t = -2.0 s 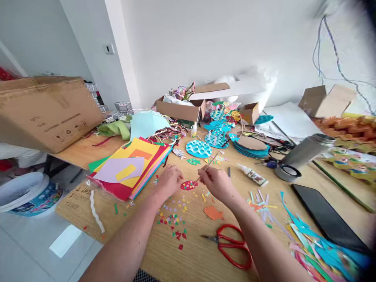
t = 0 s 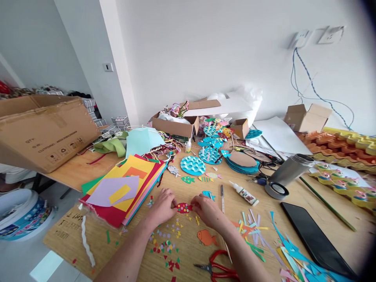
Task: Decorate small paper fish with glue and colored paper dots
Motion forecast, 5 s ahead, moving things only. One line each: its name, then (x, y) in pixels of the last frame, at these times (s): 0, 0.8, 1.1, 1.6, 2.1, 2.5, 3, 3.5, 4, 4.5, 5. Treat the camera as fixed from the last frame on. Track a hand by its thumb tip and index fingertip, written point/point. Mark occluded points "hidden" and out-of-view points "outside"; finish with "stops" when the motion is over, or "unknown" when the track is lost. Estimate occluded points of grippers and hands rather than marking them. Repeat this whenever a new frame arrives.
red dotted paper fish: (183, 208) (183, 209) (183, 209) (184, 203) (184, 200) (185, 202) (184, 204) (185, 202) stops
left hand: (174, 208)/(176, 207) (176, 208)/(177, 207) (175, 208)/(177, 206) (179, 203)/(179, 193) (182, 199)/(179, 191) (185, 201)/(183, 194) (185, 202)/(183, 205) (186, 203)/(183, 207) (184, 199)/(182, 203) (185, 200)/(182, 203) (184, 196)/(180, 200)
right hand: (197, 206)/(192, 206) (195, 212)/(191, 210) (195, 212)/(191, 212) (192, 205)/(191, 205) (187, 200)/(190, 196) (186, 199)/(189, 204) (183, 201)/(188, 207) (181, 203)/(187, 209) (181, 201)/(188, 208) (184, 197)/(190, 205) (183, 197)/(189, 204)

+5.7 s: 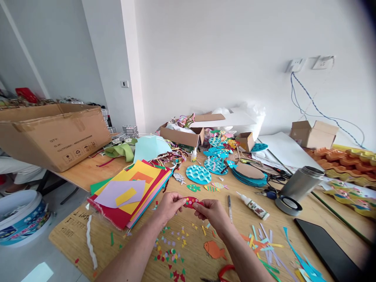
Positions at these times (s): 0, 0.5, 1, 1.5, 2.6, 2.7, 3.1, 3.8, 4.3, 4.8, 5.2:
red dotted paper fish: (191, 203) (207, 189) (195, 195) stops
thin wooden stick: (228, 242) (228, 242) (228, 242) (228, 242) (257, 255) (258, 256) (245, 219) stops
blue paper fish: (217, 205) (217, 205) (217, 205) (217, 205) (217, 205) (217, 205) (218, 206) (208, 207) (193, 205) stops
left hand: (190, 198)/(186, 204) (185, 194)/(182, 191) (181, 193)/(179, 190) (179, 191)/(177, 189) (181, 194)/(181, 190) (181, 195)/(181, 190) (183, 197)/(184, 194) (187, 199)/(188, 195) (193, 204)/(190, 207) stops
right hand: (190, 202)/(195, 212) (211, 189)/(212, 196) (197, 193)/(200, 199) (242, 208)/(242, 210) (259, 248)/(258, 256) (259, 251)/(261, 262) (224, 210)/(221, 209) (211, 206)/(210, 204) (195, 208)/(199, 208) (195, 210)/(200, 212) (196, 211)/(200, 213)

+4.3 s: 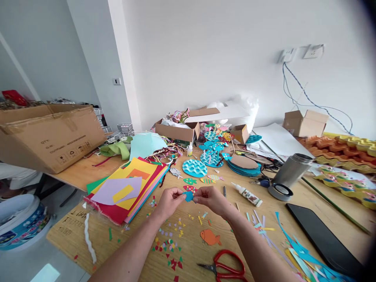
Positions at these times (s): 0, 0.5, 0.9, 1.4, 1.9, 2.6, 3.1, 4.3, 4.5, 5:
blue paper fish: (189, 197) (189, 197) (189, 198) (189, 197) (205, 201) (206, 204) stops
orange paper fish: (210, 237) (210, 237) (210, 237) (210, 237) (210, 237) (210, 237) (208, 237) (207, 228) (194, 208) (190, 201)
left hand: (189, 195)/(186, 199) (188, 194)/(186, 199) (188, 196)/(186, 200) (187, 197)/(185, 202) (185, 196)/(185, 193) (182, 194)/(183, 191) (181, 194)/(184, 193) (181, 195)/(184, 193) (180, 193)/(184, 191) (178, 204)/(189, 206)
right hand: (191, 200)/(195, 200) (191, 201)/(195, 203) (191, 202)/(195, 204) (193, 199)/(196, 203) (210, 202)/(214, 206) (211, 231)/(208, 225) (213, 243)/(211, 236) (211, 231)/(205, 221) (199, 209)/(194, 201) (208, 212)/(193, 208)

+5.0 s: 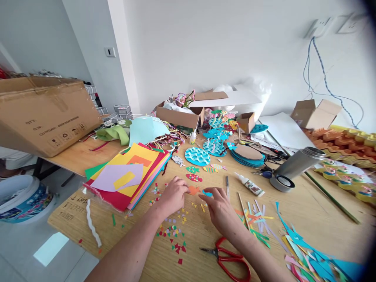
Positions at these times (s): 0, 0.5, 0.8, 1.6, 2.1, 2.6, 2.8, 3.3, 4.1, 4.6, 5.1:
slim gray pen: (227, 187) (227, 187) (227, 187) (230, 188) (233, 183) (249, 185) (251, 188) (249, 190) (247, 190) (242, 191) (240, 191)
left hand: (181, 192)/(192, 194) (184, 195)/(194, 197) (184, 195)/(195, 197) (184, 196)/(196, 198) (185, 195)/(196, 198) (186, 195)/(195, 198) (185, 195)/(195, 198) (180, 189)/(192, 188) (177, 184)/(187, 184) (177, 185)/(188, 184) (176, 183)/(186, 181)
right hand: (211, 201)/(196, 197) (203, 214)/(189, 206) (217, 210)/(201, 203) (226, 199)/(226, 202) (242, 198)/(236, 188) (249, 196)/(249, 190) (249, 198)/(249, 193) (247, 199)/(248, 195) (246, 200)/(247, 195) (242, 200)/(242, 195) (241, 201)/(239, 195)

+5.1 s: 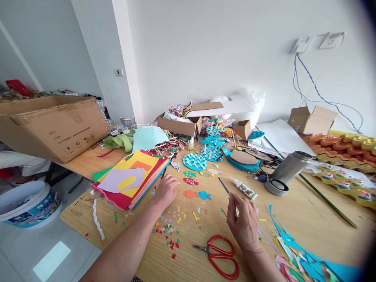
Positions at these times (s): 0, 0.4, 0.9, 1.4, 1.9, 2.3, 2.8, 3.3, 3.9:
slim gray pen: (227, 190) (227, 190) (227, 189) (230, 189) (232, 188) (234, 191) (235, 187) (217, 190) (215, 191)
left hand: (173, 186)/(182, 184) (173, 186)/(183, 185) (173, 185)/(181, 184) (173, 184)/(182, 184) (172, 185)/(181, 184) (172, 184)/(180, 184) (172, 185)/(181, 182) (178, 196)/(190, 194) (179, 196)/(191, 191)
right hand: (230, 201)/(228, 195) (231, 199)/(229, 194) (230, 200)/(228, 195) (233, 199)/(231, 195) (233, 198)/(233, 194) (233, 200)/(234, 195) (231, 201)/(226, 195) (207, 209)/(211, 191) (207, 209)/(209, 191)

